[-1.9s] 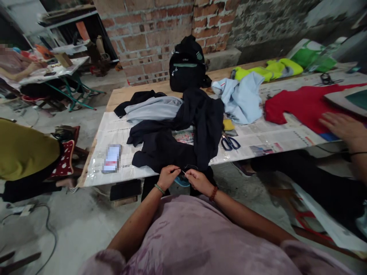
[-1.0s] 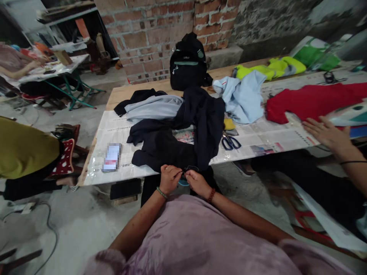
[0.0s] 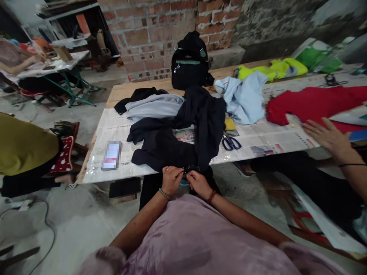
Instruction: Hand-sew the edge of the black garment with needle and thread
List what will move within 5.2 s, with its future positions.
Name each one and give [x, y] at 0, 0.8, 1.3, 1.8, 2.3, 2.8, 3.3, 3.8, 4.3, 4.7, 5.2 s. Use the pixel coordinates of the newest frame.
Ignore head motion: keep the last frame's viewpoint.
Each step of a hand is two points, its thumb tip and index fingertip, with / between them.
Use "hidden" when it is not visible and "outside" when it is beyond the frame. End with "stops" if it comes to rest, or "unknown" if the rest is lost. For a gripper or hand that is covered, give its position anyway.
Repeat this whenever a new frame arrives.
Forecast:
sewing needle with thread: [185, 173] [194, 170] [183, 167] [185, 166] [184, 165] [184, 164] [186, 162] [184, 157] [198, 151] [189, 160] [196, 160]
left hand: [182, 172]/[185, 171] [182, 172]/[184, 171] [181, 172]/[184, 171] [182, 170]/[186, 169] [183, 171]/[185, 169] [183, 170]/[185, 168] [182, 169]/[184, 169] [181, 171]/[183, 170] [183, 171]/[184, 170] [183, 170]/[185, 170] [167, 170]/[168, 171]
right hand: [187, 175]/[187, 179] [204, 169]/[196, 165] [183, 167]/[182, 168] [185, 163]/[186, 163] [183, 163]/[185, 163] [183, 163]/[185, 163] [185, 157]/[188, 157] [185, 156]/[185, 156] [201, 149]/[197, 145] [191, 173]/[188, 168] [201, 170]/[196, 169]

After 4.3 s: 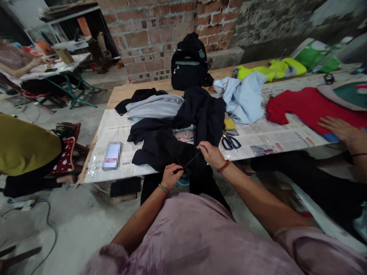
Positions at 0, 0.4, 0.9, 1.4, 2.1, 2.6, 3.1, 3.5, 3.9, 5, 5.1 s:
sewing needle with thread: [198, 150] [189, 159] [195, 160] [195, 158] [193, 163] [190, 167] [189, 167] [187, 167] [185, 166] stops
left hand: [183, 170]/[184, 169] [183, 170]/[184, 169] [167, 170]/[168, 170] [184, 171]/[188, 169] [183, 174]/[187, 173] [184, 174]/[188, 174] [185, 174]/[188, 174] [184, 173]/[187, 173] stops
right hand: [200, 148]/[196, 145] [191, 172]/[188, 167] [201, 169]/[196, 168] [200, 167]/[196, 167] [197, 167]/[191, 163] [194, 167]/[191, 170] [193, 169]/[192, 173] [191, 170]/[191, 174] [188, 168]/[185, 171] [185, 161]/[188, 167] [185, 161]/[188, 167]

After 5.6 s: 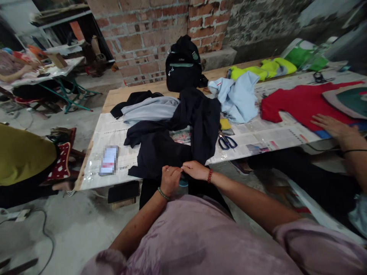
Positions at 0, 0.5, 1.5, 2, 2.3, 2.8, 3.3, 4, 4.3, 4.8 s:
sewing needle with thread: [182, 168] [194, 163] hidden hidden hidden hidden hidden hidden hidden hidden
right hand: [182, 167]/[187, 173] [189, 165]/[190, 163] [185, 171]/[183, 168] [183, 169]/[180, 170] [183, 169]/[180, 172] [182, 165]/[180, 166] [182, 171]/[176, 171] [179, 169]/[175, 171] [179, 168]/[176, 169] [177, 162]/[174, 164]

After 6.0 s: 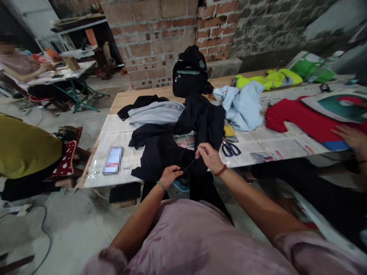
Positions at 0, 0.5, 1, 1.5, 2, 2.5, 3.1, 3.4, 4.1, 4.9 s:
sewing needle with thread: [196, 157] [195, 165] [197, 159] [194, 170] [184, 178] [183, 175] [186, 179] [185, 179] [182, 175] [182, 173]
left hand: [184, 172]/[183, 172] [184, 174]/[184, 172] [178, 172]/[179, 171] [178, 172]/[179, 170] [178, 171]/[179, 170] [179, 173]/[180, 171] [177, 175]/[180, 176] [180, 174]/[182, 173] stops
right hand: [199, 150]/[196, 149] [196, 169]/[195, 166] [197, 166]/[197, 166] [198, 176]/[195, 170] [185, 181]/[185, 184] [185, 178]/[183, 180] [188, 181]/[185, 182] [188, 181]/[185, 183] [186, 178]/[183, 180] [183, 174]/[182, 177]

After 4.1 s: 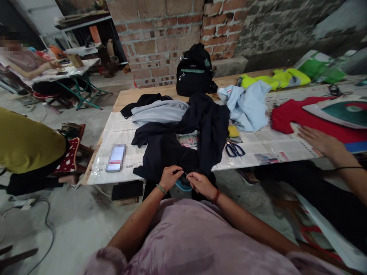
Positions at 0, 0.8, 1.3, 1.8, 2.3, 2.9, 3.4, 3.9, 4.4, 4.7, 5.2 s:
sewing needle with thread: [185, 174] [185, 173] [186, 175] [184, 168] [187, 166] [185, 163] [189, 155] [192, 155] [200, 150] [193, 163] [198, 170]
left hand: [183, 171]/[184, 170] [184, 172]/[186, 171] [181, 172]/[184, 171] [181, 172]/[184, 171] [182, 172]/[185, 170] [183, 169]/[186, 167] [181, 170]/[184, 169] [182, 171]/[185, 169] [176, 175]/[177, 173] [177, 176]/[180, 175] [176, 180]/[180, 175]
right hand: [189, 178]/[186, 179] [186, 174]/[185, 177] [189, 180]/[186, 180] [186, 168]/[185, 168] [187, 162]/[189, 164] [185, 161]/[185, 162] [190, 150]/[191, 151] [193, 158]/[190, 158] [201, 151]/[198, 149] [193, 176]/[192, 171] [203, 177]/[197, 177]

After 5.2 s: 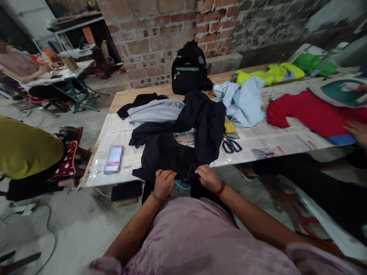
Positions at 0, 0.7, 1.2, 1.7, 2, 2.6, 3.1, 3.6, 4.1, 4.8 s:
sewing needle with thread: [195, 167] [201, 155] [187, 173] [186, 174] [185, 173] [184, 172] [183, 171] [185, 170] [187, 170] [188, 169]
left hand: [174, 178]/[178, 174] [180, 173]/[182, 172] [179, 176]/[183, 176] [180, 177]/[184, 177] [181, 177]/[184, 177] [179, 176]/[183, 177] [180, 176]/[183, 175] [182, 176]/[185, 175] [182, 173]/[185, 173] [186, 171]/[188, 171]
right hand: [201, 174]/[194, 174] [200, 164]/[195, 160] [191, 172]/[187, 174] [190, 173]/[188, 176] [190, 174]/[189, 177] [188, 176]/[187, 177] [188, 172]/[183, 174] [186, 167]/[186, 168] [189, 166]/[189, 170] [189, 168]/[189, 173]

